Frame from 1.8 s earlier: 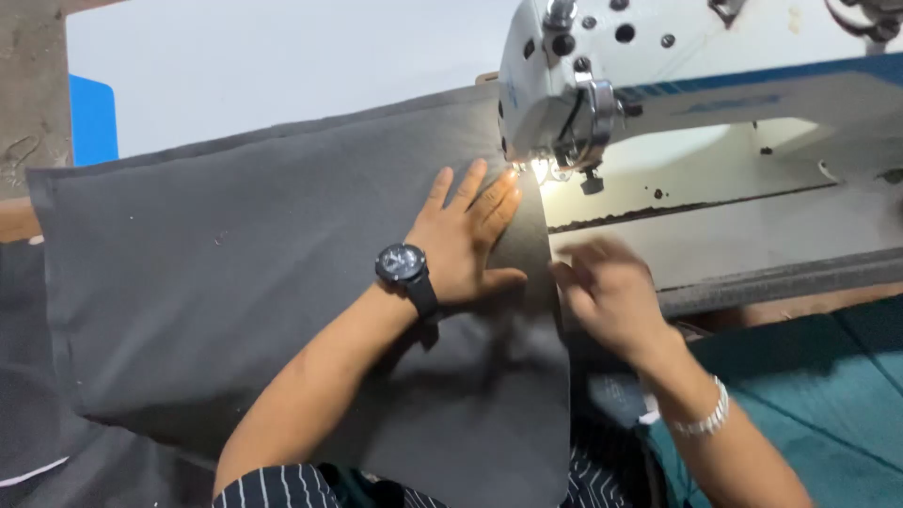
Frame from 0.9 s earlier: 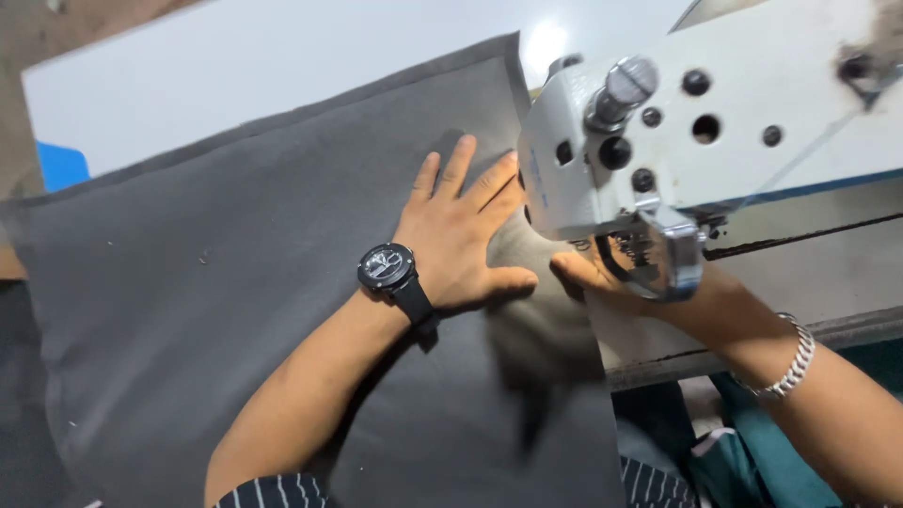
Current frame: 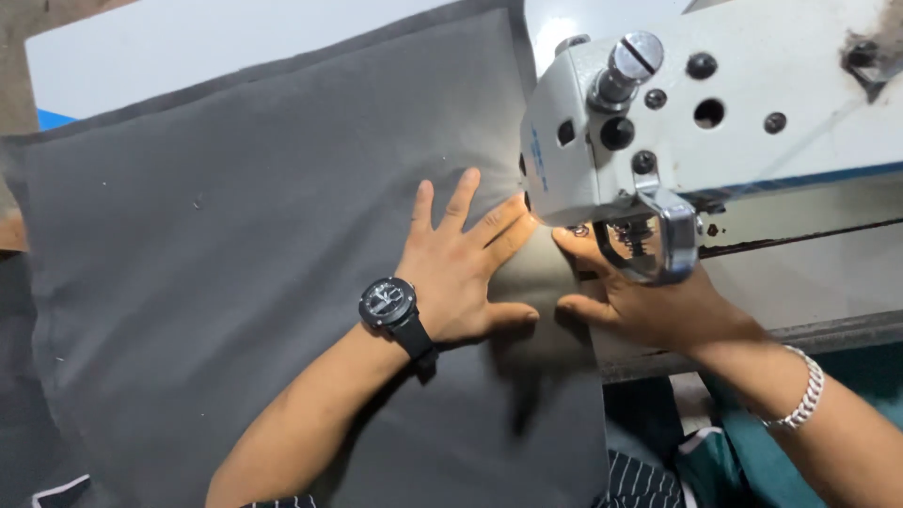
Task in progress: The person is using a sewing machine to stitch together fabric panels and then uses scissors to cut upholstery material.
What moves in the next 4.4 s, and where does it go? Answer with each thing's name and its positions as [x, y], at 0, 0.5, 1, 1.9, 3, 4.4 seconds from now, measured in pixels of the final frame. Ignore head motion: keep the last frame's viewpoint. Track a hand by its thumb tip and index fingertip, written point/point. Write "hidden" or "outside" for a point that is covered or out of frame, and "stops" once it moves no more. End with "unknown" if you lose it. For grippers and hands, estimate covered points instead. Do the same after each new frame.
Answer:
large gray fabric panel: [303, 268] [297, 316] [290, 288] [292, 366] [274, 359] [273, 333]
left hand: [531, 316]/[525, 216] [538, 314]/[524, 209] [540, 349]/[538, 247] [540, 464]/[525, 357] outside/[574, 411] [561, 335]/[545, 253]
right hand: [562, 300]/[561, 234] [575, 297]/[594, 252] [564, 320]/[562, 248] [629, 442]/[634, 432] [601, 359]/[607, 335] [645, 474]/[644, 462]

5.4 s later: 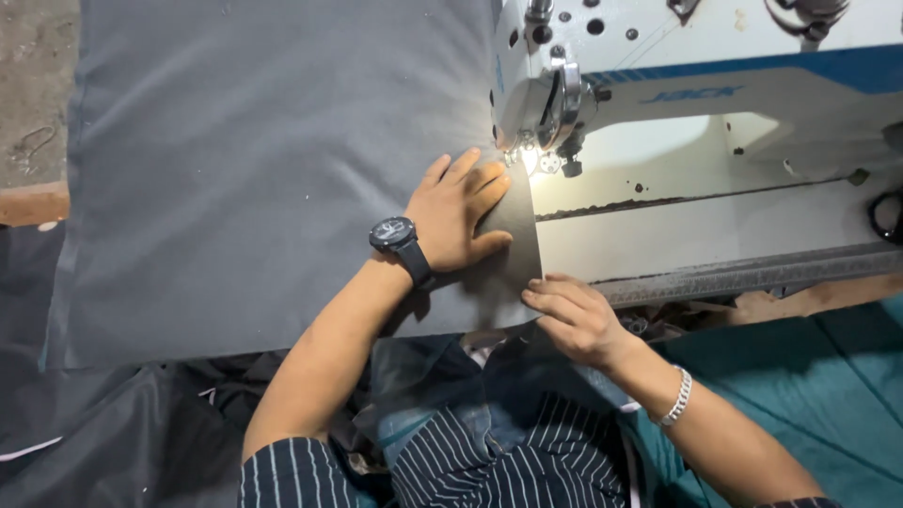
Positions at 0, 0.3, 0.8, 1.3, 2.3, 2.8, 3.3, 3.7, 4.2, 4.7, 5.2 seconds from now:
large gray fabric panel: [289, 155] [283, 140] [300, 157] [309, 143] [288, 109] [292, 106] [290, 114] [295, 126] [290, 107] [290, 104] [301, 104]
left hand: [505, 236]/[505, 176] [492, 119]/[505, 92] [501, 115]/[500, 111] [513, 104]/[495, 89] [499, 232]/[494, 208] [495, 227]/[513, 205] [490, 232]/[501, 209] [486, 213]/[503, 199] [484, 191]/[502, 185] [480, 188]/[500, 183] [309, 112]/[281, 66]
right hand: [542, 321]/[543, 314] [540, 315]/[545, 311] [543, 301]/[543, 299] [543, 269]/[539, 266] [516, 247]/[528, 237] [515, 257]/[524, 228] [520, 264]/[526, 229] [515, 272]/[524, 228] [514, 254]/[525, 202] [514, 254]/[535, 203] [520, 234]/[541, 199]

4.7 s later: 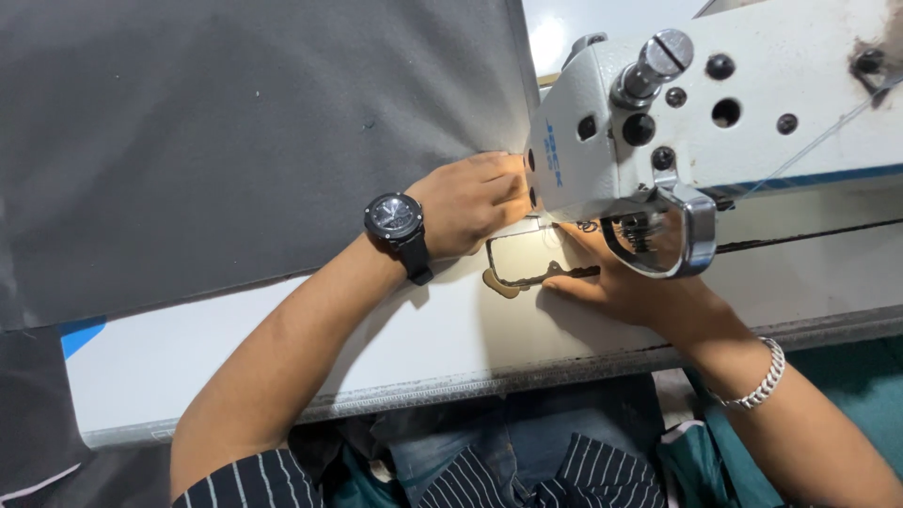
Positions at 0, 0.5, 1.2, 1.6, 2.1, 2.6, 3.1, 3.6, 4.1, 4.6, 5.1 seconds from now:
large gray fabric panel: [254, 127] [270, 109] [325, 374] [361, 396] [366, 368] [357, 350] [323, 343] [303, 340] [324, 335] [310, 320] [309, 285]
left hand: [505, 209]/[530, 203] [282, 121]/[237, 60] [441, 336]/[417, 303] [540, 265]/[558, 236] [525, 235]/[533, 234] [527, 258]/[529, 254] [514, 282]/[536, 251] [512, 270]/[527, 237] [517, 277]/[522, 222] [517, 346]/[540, 252] [511, 313]/[526, 227]
right hand: [549, 287]/[574, 222] [555, 263]/[581, 217] [511, 411]/[491, 410] [548, 470]/[531, 463] [604, 328]/[619, 294] [588, 295]/[582, 291] [580, 294]/[559, 276] [583, 281]/[555, 268] [586, 299]/[583, 293] [591, 326]/[566, 312] [560, 299]/[554, 285]

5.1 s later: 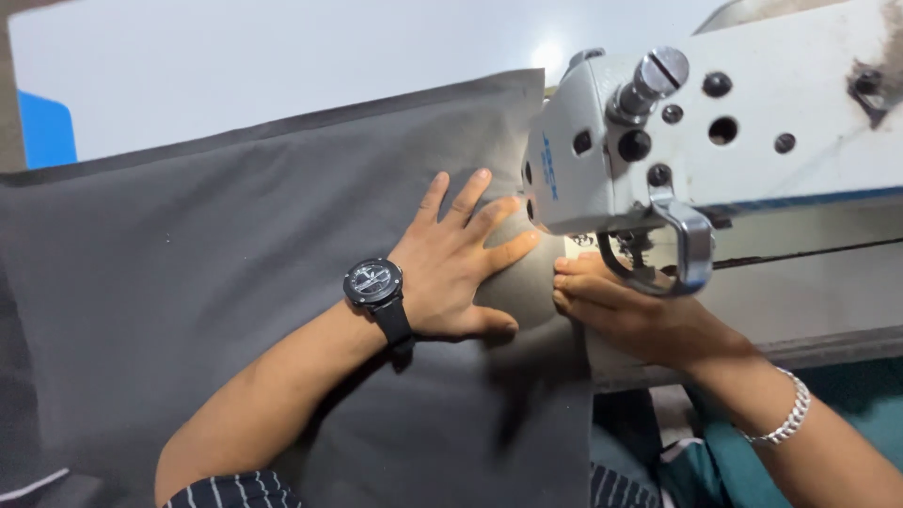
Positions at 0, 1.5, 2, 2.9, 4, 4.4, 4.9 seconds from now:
large gray fabric panel: [296, 303] [307, 287] [329, 294] [313, 267] [288, 269] [301, 228] [258, 215]
left hand: [513, 328]/[527, 235] [533, 336]/[541, 238] [544, 314]/[546, 218] [540, 338]/[547, 248] [550, 384]/[550, 284] [553, 321]/[546, 230] [556, 352]/[549, 282]
right hand: [565, 312]/[558, 296] [588, 330]/[566, 310] [588, 301]/[585, 285] [588, 328]/[572, 310] [606, 411]/[579, 389] [592, 348]/[583, 335] [592, 372]/[583, 359]

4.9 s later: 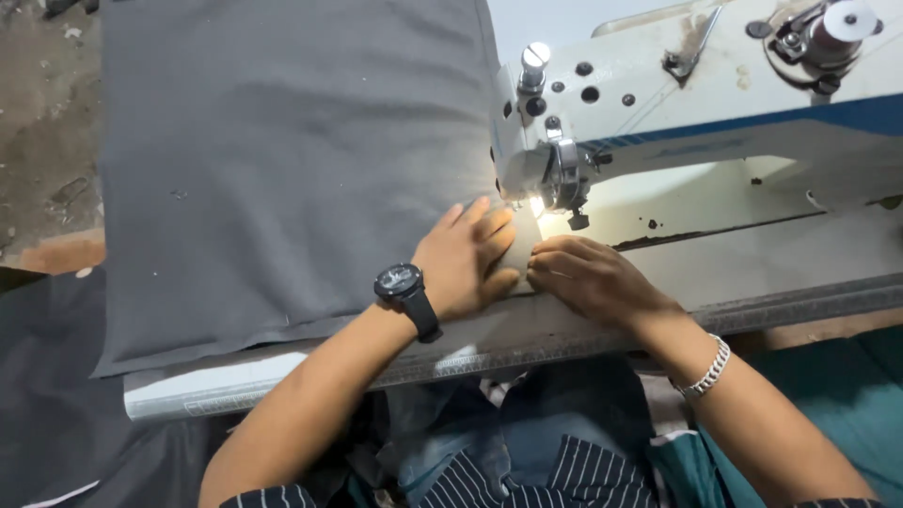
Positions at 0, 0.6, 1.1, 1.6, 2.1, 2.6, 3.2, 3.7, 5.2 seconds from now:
large gray fabric panel: [303, 155] [306, 182] [309, 170] [322, 162] [268, 157] [250, 147] [305, 186] [365, 174] [181, 477]
left hand: [513, 279]/[508, 229] [507, 265]/[503, 211] [508, 243]/[504, 189] [504, 226]/[496, 160] [485, 251]/[473, 220] [449, 249]/[439, 208] [440, 391]/[399, 404] [254, 383]/[244, 385] outside
right hand: [538, 287]/[530, 275] [550, 265]/[530, 253] [541, 251]/[536, 230] [558, 237]/[565, 237] [547, 233]/[550, 211] [517, 218]/[529, 215] [515, 171]/[527, 183] [451, 198]/[459, 193] unknown

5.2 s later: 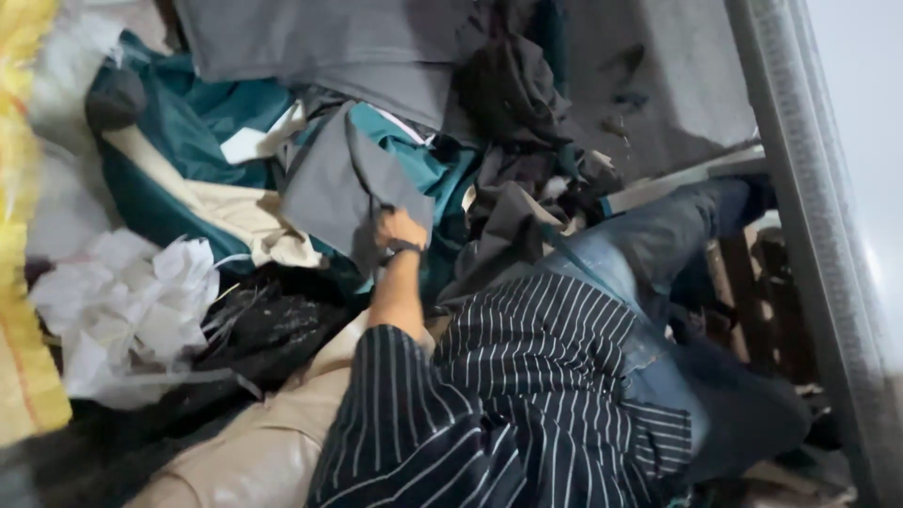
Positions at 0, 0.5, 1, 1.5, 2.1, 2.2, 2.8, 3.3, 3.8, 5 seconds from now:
teal fabric piece with gray backing: [360, 183] [377, 212] [401, 191] [797, 469] [719, 362] [693, 366] [641, 345] [623, 346] [636, 339] [697, 455]
left hand: [412, 223]/[404, 218] [328, 196]/[328, 191] [422, 153]/[424, 149] outside [853, 300]/[871, 287] [844, 350]/[875, 322] [713, 410]/[767, 410] [672, 403]/[667, 399] [672, 410]/[685, 398] [668, 476]/[702, 487]

